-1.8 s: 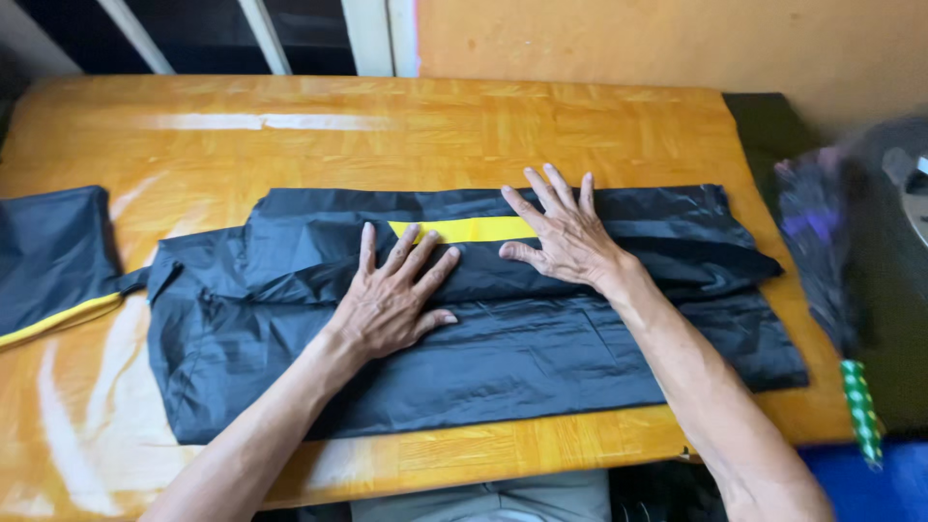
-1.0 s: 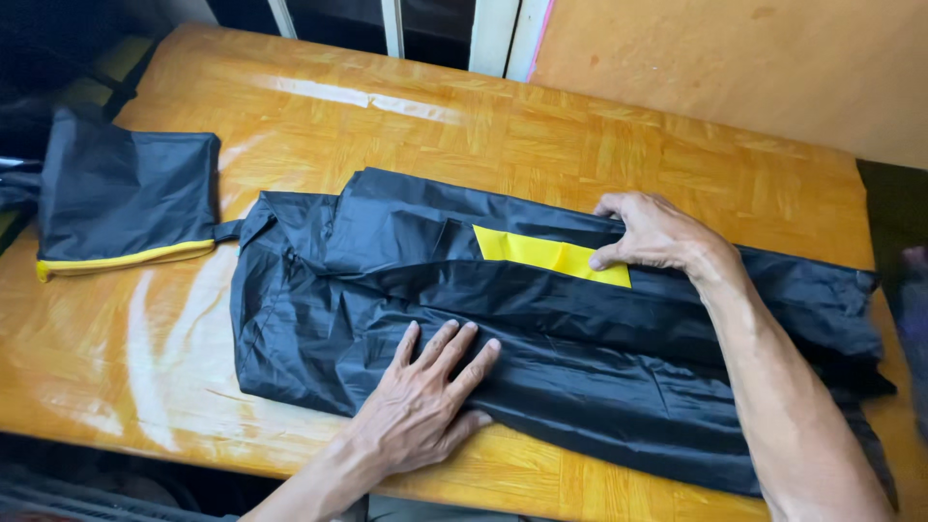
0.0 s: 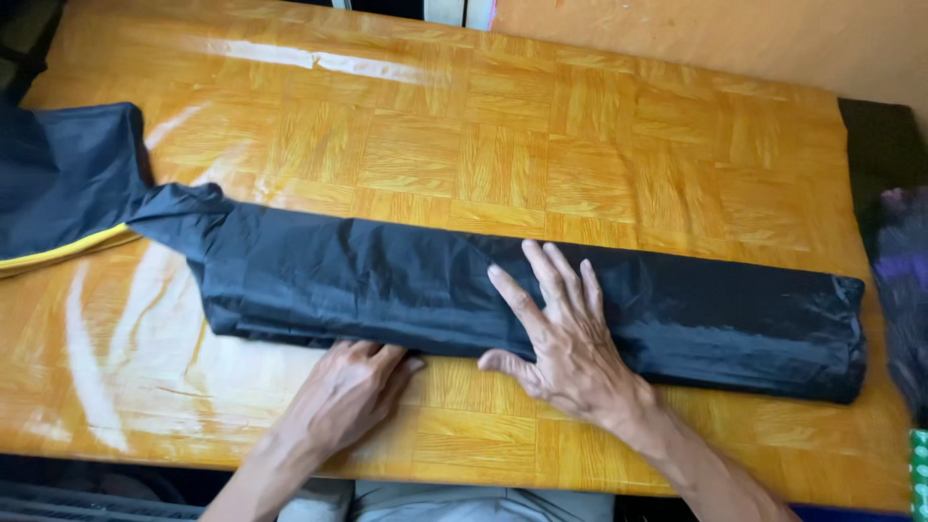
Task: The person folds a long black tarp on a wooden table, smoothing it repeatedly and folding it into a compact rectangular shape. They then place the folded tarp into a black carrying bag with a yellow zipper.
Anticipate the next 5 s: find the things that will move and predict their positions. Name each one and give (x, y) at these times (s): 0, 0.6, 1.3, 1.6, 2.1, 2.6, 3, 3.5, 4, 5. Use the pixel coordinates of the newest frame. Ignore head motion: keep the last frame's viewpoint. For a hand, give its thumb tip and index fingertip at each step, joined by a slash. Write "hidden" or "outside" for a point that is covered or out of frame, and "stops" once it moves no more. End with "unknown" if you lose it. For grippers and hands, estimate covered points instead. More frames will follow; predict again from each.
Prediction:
black tarp with yellow patch: (508, 297) (499, 261) (501, 236) (494, 234) (497, 231) (470, 233) (481, 251) (490, 250) (515, 258) (470, 243)
left hand: (416, 363)/(400, 363) (398, 314)/(397, 309) (364, 277)/(368, 270) (365, 298)/(349, 298) (432, 224)/(407, 156) (466, 310)/(496, 227) (594, 361)/(632, 306) (603, 324)/(610, 259) (416, 224)/(380, 157) (346, 187)/(327, 143)
right hand: (481, 367)/(492, 270) (498, 330)/(490, 246) (526, 332)/(520, 240) (454, 250)/(455, 185) (461, 275)/(464, 190) (564, 293)/(585, 207) (628, 233)/(628, 209) (663, 291)/(700, 246) (638, 279)/(687, 239) (372, 234)/(381, 174)

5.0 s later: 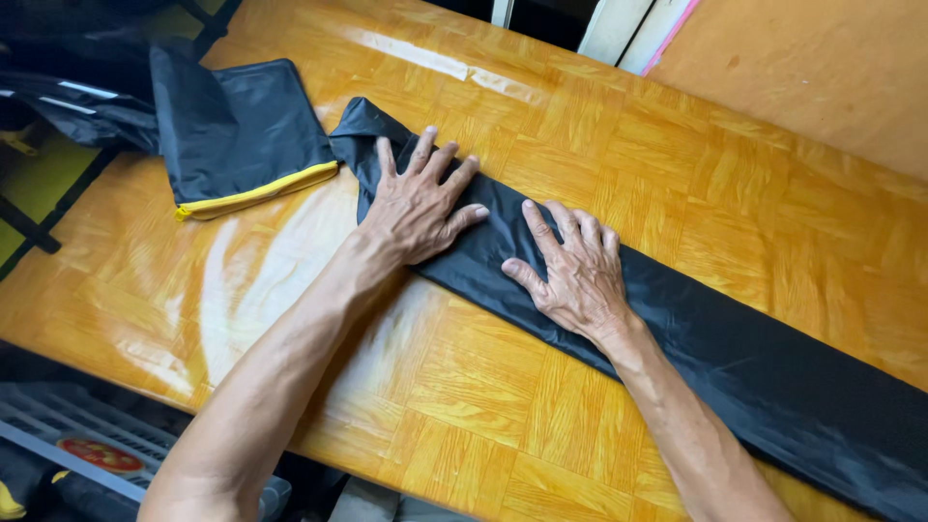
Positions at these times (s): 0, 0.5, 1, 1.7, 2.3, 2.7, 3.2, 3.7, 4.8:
black tarp with yellow patch: (602, 297) (618, 307) (621, 308) (619, 296) (629, 289) (632, 293) (644, 345) (625, 331) (615, 329)
left hand: (489, 211)/(476, 162) (469, 310)/(456, 312) (476, 319)/(478, 304) (485, 316)/(485, 301) (583, 347)/(582, 343) (599, 332)/(602, 322) (610, 384)/(646, 365) (586, 373)/(629, 365) (589, 385)/(629, 369)
right hand: (506, 265)/(526, 206) (519, 318)/(522, 226) (526, 326)/(524, 259) (659, 355)/(637, 317) (663, 344)/(654, 314) (638, 355)/(645, 314) (672, 395)/(668, 363) (730, 401)/(723, 358) (769, 377)/(815, 340)

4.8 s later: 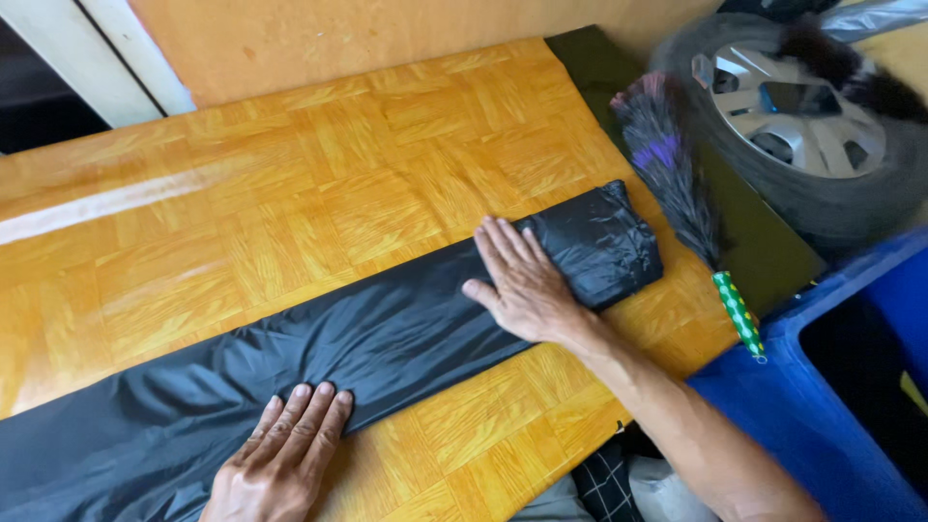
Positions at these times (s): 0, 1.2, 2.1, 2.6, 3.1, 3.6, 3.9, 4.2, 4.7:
black tarp with yellow patch: (312, 370) (321, 380) (301, 391) (320, 378) (315, 388) (331, 381) (337, 375) (348, 371) (354, 376)
left hand: (315, 448)/(341, 398) (312, 417)/(254, 353) (167, 437)/(114, 402) (190, 417)/(108, 381) (128, 450)/(66, 408) (80, 433)/outside (64, 431)/outside (47, 435)/outside (5, 452)/outside
right hand: (466, 284)/(477, 227) (290, 381)/(265, 324) (177, 444)/(133, 400) (212, 437)/(164, 376) outside/(93, 421) outside/(80, 424) (117, 509)/(76, 426) (127, 507)/(84, 425) outside/(82, 426)

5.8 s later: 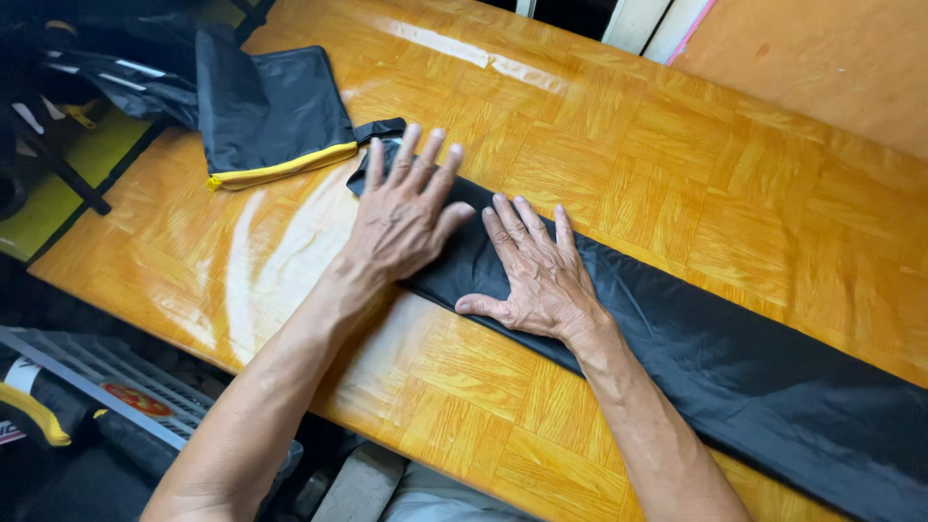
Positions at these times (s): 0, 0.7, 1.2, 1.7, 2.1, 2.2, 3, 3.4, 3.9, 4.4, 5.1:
black tarp with yellow patch: (635, 334) (633, 328) (634, 330) (639, 337) (640, 336) (639, 334) (617, 326) (581, 318) (575, 310) (589, 312) (576, 308)
left hand: (473, 205)/(459, 149) (493, 294)/(473, 189) (486, 244)/(451, 171) (564, 271)/(529, 189) (479, 214)/(436, 155) (492, 222)/(448, 151) (557, 344)/(556, 236) (617, 366)/(640, 276) (674, 398)/(687, 296) (845, 494)/(880, 392) (838, 488)/(880, 387)
right hand: (455, 311)/(485, 213) (456, 311)/(487, 211) (460, 317)/(495, 213) (539, 353)/(579, 246) (537, 351)/(580, 246) (536, 350)/(580, 244) (632, 408)/(684, 299) (649, 395)/(707, 297) (803, 407)/(889, 359) outside outside

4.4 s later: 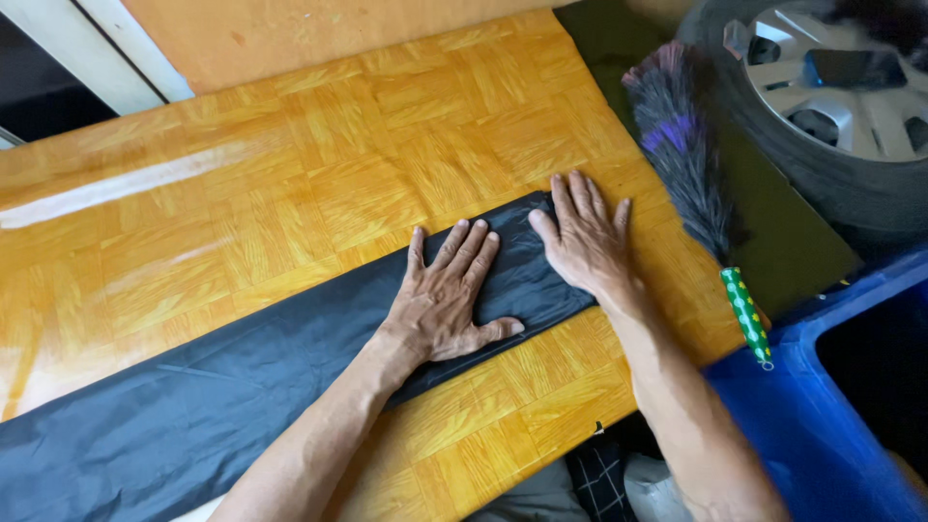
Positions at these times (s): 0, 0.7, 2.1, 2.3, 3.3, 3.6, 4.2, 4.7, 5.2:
black tarp with yellow patch: (254, 384) (249, 386) (198, 412) (184, 421) (183, 430) (171, 436) (182, 430) stops
left hand: (519, 333)/(493, 240) (511, 335)/(488, 238) (477, 269)/(481, 233) (444, 241)/(419, 196) (422, 265)/(425, 263) (431, 296)/(415, 276) (437, 313)/(415, 275) (397, 287)/(396, 272) (387, 363)/(369, 294)
right hand: (531, 211)/(556, 174) (577, 277)/(590, 252) (517, 307)/(499, 266) (504, 323)/(456, 284) (420, 306)/(427, 251) (436, 311)/(446, 230) (446, 279)/(441, 235) (411, 299)/(401, 251) (407, 300)/(395, 256)

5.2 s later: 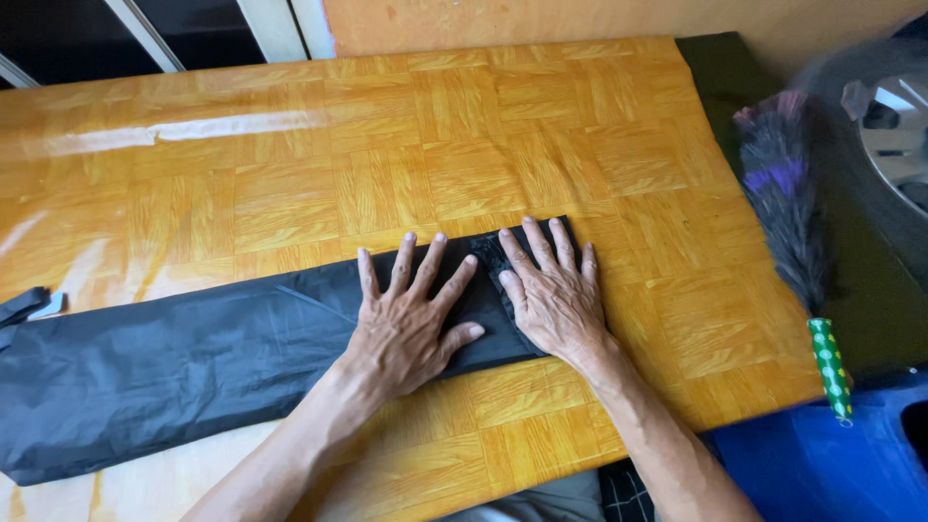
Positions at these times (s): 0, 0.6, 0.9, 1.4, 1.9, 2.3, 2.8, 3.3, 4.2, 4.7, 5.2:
black tarp with yellow patch: (290, 345) (390, 297) (385, 297) (373, 311) (377, 312) (374, 308) (375, 308) (376, 305) (391, 303) (371, 309) (365, 309)
black bag with yellow zipper: hidden outside outside outside outside outside outside outside outside (533, 125) (618, 128)
left hand: (483, 327)/(474, 261) (555, 327)/(552, 261) (515, 282)/(469, 223) (304, 279)/(214, 244) (257, 297)/(176, 253) (477, 326)/(464, 253) (557, 345)/(553, 249) (429, 309)/(389, 243) (70, 141)/(54, 119) (480, 157)/(483, 140) (521, 197)/(529, 180)
right hand: (505, 275)/(499, 233) (568, 248)/(591, 223) (552, 259)/(593, 225) (537, 266)/(578, 228) (537, 262)/(578, 226) (545, 259)/(582, 223) (550, 271)/(575, 224) (530, 268)/(571, 223) (533, 265)/(576, 227) (537, 259)/(579, 222) (538, 263)/(582, 220)

